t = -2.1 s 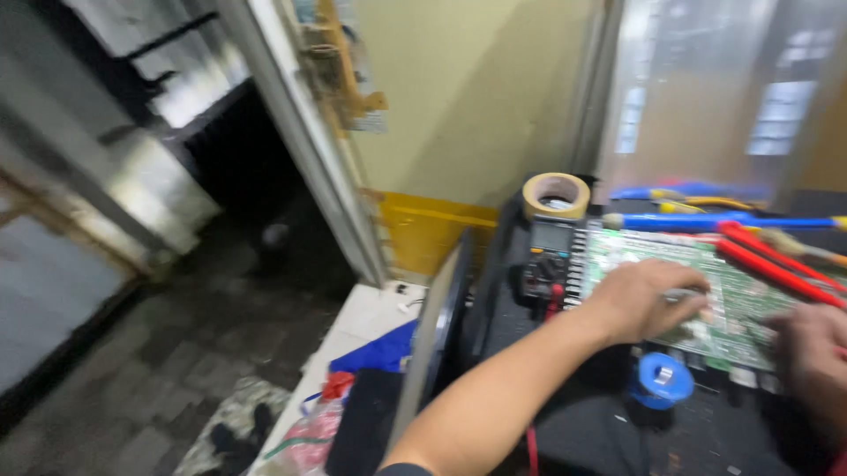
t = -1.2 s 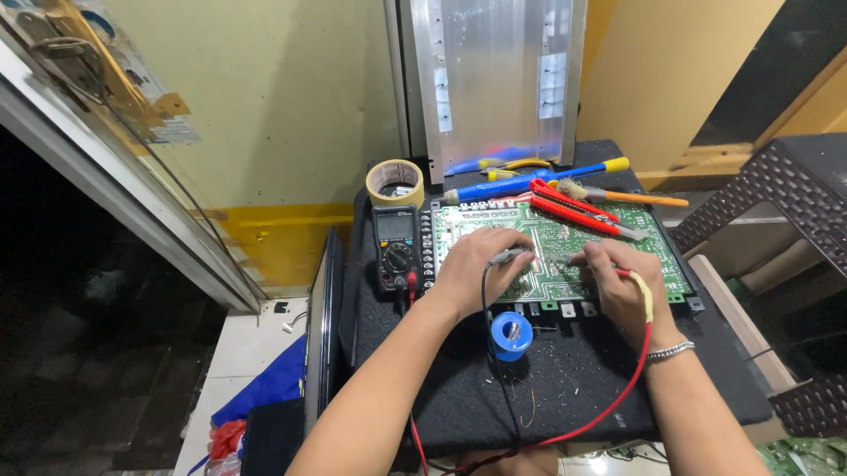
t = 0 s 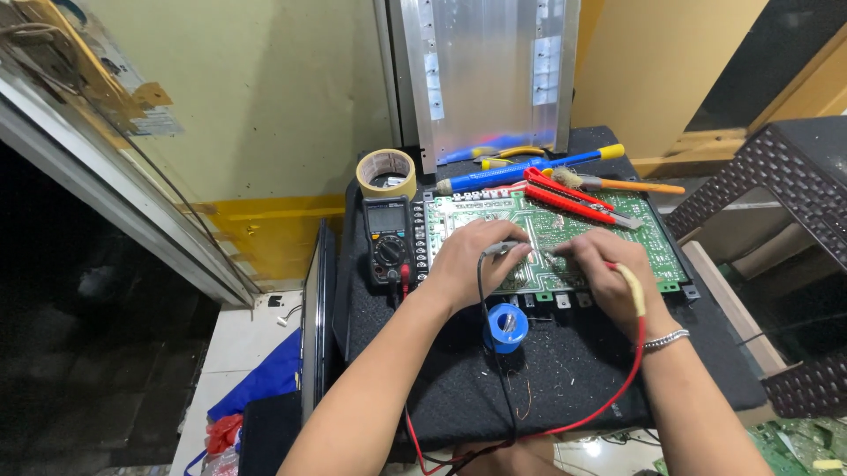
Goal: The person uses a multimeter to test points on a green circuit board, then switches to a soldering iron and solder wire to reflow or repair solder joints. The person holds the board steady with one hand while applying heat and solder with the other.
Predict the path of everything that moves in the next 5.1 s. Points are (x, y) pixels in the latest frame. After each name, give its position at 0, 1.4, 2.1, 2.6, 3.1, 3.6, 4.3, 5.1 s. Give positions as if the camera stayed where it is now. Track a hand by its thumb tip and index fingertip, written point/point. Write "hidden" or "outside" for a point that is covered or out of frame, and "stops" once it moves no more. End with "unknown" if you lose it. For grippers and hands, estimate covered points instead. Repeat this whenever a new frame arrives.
multimeter probe with taped red lead: (607, 264) (598, 263) (601, 261) (636, 249) (632, 263) (619, 266) (620, 266) (622, 257)
left hand: (529, 245)/(526, 239) (529, 267)/(522, 270) (534, 272)/(528, 270) (528, 268)/(527, 264) (539, 262)/(535, 260) (537, 260)/(535, 260) (538, 260)/(537, 259) (536, 260)/(533, 266)
right hand: (574, 240)/(558, 251) (615, 221)/(587, 261) (617, 222)/(591, 262) (613, 222)/(585, 258) (611, 234)/(586, 268) (574, 251)/(583, 280) (570, 258)/(579, 282) (579, 238)/(579, 249)

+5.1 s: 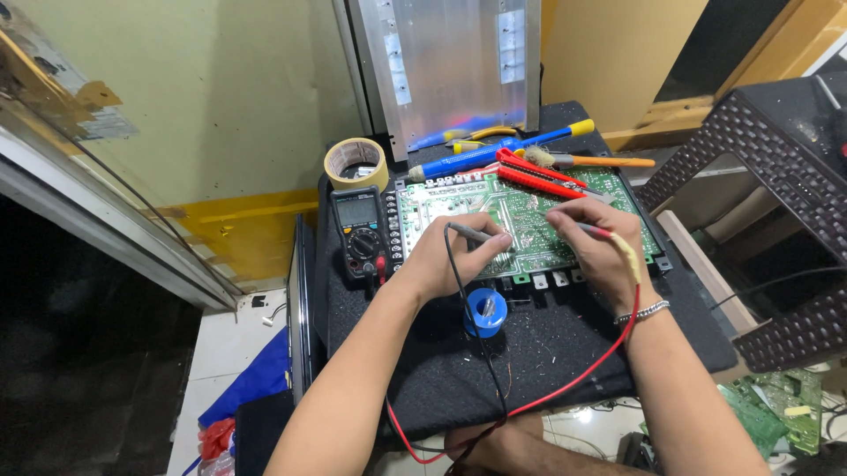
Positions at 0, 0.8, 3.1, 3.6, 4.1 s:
gray multimeter probe with black lead: (474, 234) (478, 242) (437, 406) stops
multimeter probe with taped red lead: (590, 230) (567, 243) (561, 288) stops
right hand: (547, 214)/(547, 226) (565, 248)/(565, 231) outside/(465, 410) (479, 461)/(466, 423) (761, 327)/(755, 310)

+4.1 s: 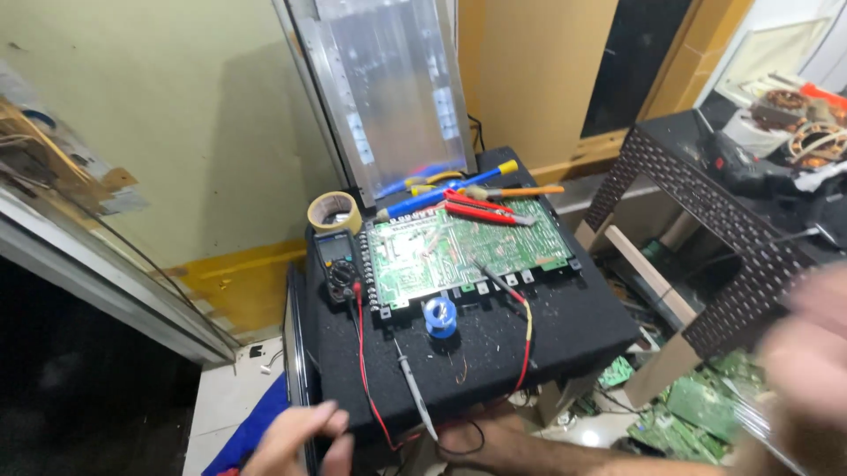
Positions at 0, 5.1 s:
left hand: (341, 433)/(349, 419) (370, 402)/(361, 390)
right hand: (614, 285)/(610, 275) (592, 241)/(607, 221)

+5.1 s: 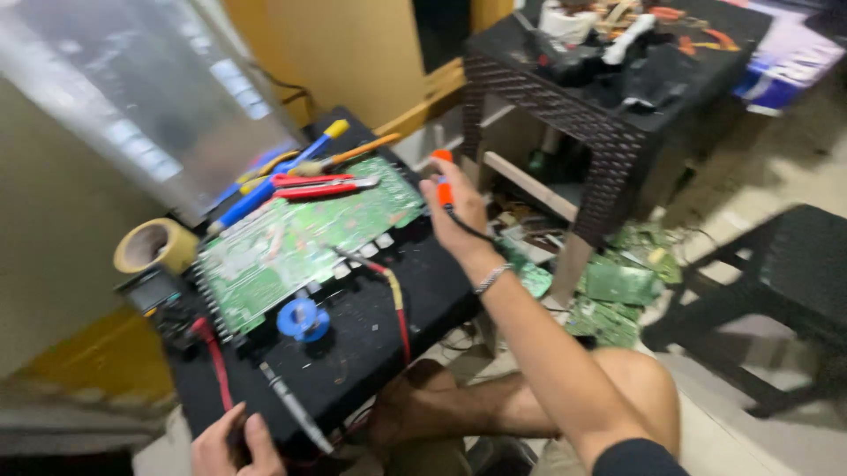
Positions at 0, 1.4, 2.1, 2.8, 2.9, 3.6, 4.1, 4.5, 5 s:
multimeter probe with taped red lead: (363, 262) (363, 262) (363, 262) (363, 262) (358, 265) (386, 293) stops
blue spool of solder wire: (303, 320) (376, 271) (377, 270) (317, 261) (301, 264) (298, 267) (354, 267) (311, 241) (324, 254)
orange-handled soldering iron: (443, 178) (409, 211) (403, 214) (394, 202) (381, 214) (397, 216) (459, 201) (461, 212) (459, 224)
left hand: (250, 447)/(235, 440) (393, 269)/(381, 250) (394, 263)/(379, 251) (312, 254)/(308, 247) (287, 257)/(284, 251) (277, 253)/(273, 245) (352, 262)/(348, 258) (309, 242)/(308, 238) (313, 255)/(312, 253)
right hand: (427, 187)/(434, 161) (407, 233)/(398, 221) (403, 238)/(394, 224) (380, 244)/(388, 209) (371, 261)/(372, 220) (394, 258)/(385, 229) (476, 196)/(470, 189) (472, 195)/(469, 199) (470, 209)/(470, 223)

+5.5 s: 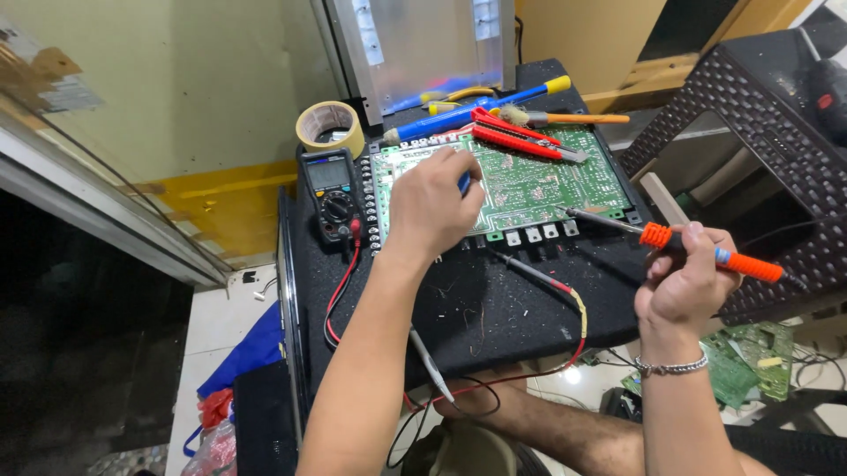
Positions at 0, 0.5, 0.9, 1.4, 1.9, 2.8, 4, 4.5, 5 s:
blue spool of solder wire: (463, 184) (436, 164) (420, 194) (406, 205) (423, 216) (466, 234) (467, 234) (468, 235) (476, 239)
orange-handled soldering iron: (668, 241) (675, 239) (674, 240) (641, 226) (609, 226) (627, 247) (610, 263) (608, 266) (603, 274)
left hand: (474, 186)/(471, 183) (460, 161)/(456, 154) (436, 190)/(434, 186) (413, 200)/(415, 198) (429, 214)/(426, 211) (469, 220)/(468, 214) (468, 224)/(467, 217) (469, 225)/(469, 220) (470, 228)/(473, 223)
right hand: (700, 231)/(690, 243) (707, 230)/(697, 237) (705, 231)/(694, 235) (674, 224)/(663, 218) (631, 231)/(623, 220) (661, 243)/(645, 246) (637, 262)/(628, 258) (634, 266)/(627, 260) (622, 275)/(621, 270)

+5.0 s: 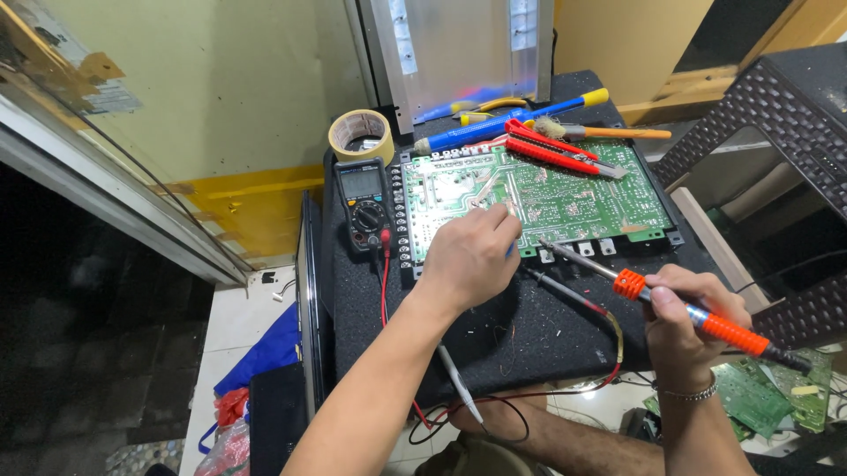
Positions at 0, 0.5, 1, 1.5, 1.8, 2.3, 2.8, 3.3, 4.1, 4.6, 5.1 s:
blue spool of solder wire: (510, 250) (513, 250) (513, 247) (505, 239) (509, 244) (513, 247) (507, 242) (490, 229) (512, 245) (517, 249) (521, 251)
left hand: (503, 238)/(507, 233) (506, 239)/(510, 235) (507, 233)/(512, 230) (506, 229)/(508, 219) (508, 231)/(508, 224) (509, 236)/(511, 229) (507, 230)/(513, 218) (496, 227)/(505, 207) (510, 239)/(522, 223) (515, 241)/(529, 224) (518, 246)/(528, 228)
right hand: (664, 293)/(662, 288) (666, 295)/(660, 288) (666, 292)/(660, 287) (678, 293)/(668, 285) (672, 292)/(662, 284) (669, 292)/(659, 285) (686, 291)/(667, 285) (673, 289)/(662, 278) (676, 288)/(662, 279) (689, 290)/(669, 283) (665, 300)/(659, 297)

